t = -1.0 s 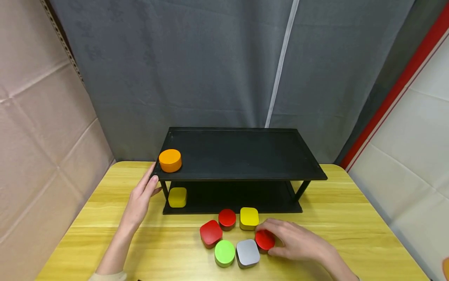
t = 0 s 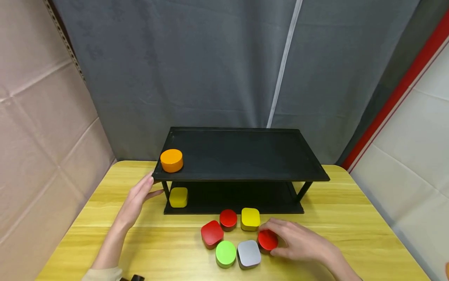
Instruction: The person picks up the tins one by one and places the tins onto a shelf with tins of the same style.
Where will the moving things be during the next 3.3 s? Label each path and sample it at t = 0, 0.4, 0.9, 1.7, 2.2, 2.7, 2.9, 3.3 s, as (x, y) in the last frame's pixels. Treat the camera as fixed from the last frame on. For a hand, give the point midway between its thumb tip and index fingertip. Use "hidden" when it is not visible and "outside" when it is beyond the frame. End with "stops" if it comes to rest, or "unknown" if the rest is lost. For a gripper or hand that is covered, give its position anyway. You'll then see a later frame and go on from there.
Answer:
red round tin: (267, 240) (268, 240) (269, 238) (262, 227) (256, 218) (245, 208) (240, 204) (234, 193)
right hand: (265, 246) (266, 245) (266, 243) (260, 231) (254, 222) (242, 211) (238, 207) (231, 196)

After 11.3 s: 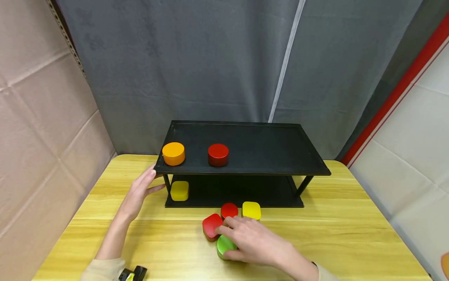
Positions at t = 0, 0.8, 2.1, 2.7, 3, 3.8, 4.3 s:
green round tin: (227, 247) (227, 247) (228, 245) (239, 230) (245, 221) (259, 196) (266, 176)
right hand: (219, 248) (221, 252) (223, 250) (235, 233) (241, 225) (256, 200) (263, 178)

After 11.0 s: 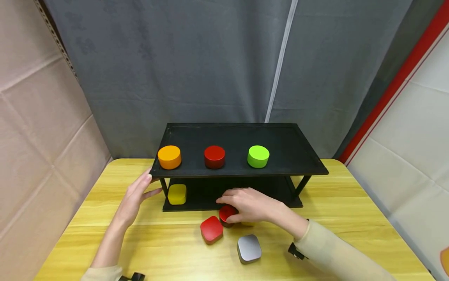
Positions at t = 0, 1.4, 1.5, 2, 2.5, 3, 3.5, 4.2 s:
red round tin: (228, 215) (229, 213) (230, 213) (236, 212) (245, 212) (249, 212) (261, 206) (286, 187)
right hand: (221, 214) (226, 215) (227, 215) (233, 213) (241, 214) (245, 215) (257, 209) (283, 188)

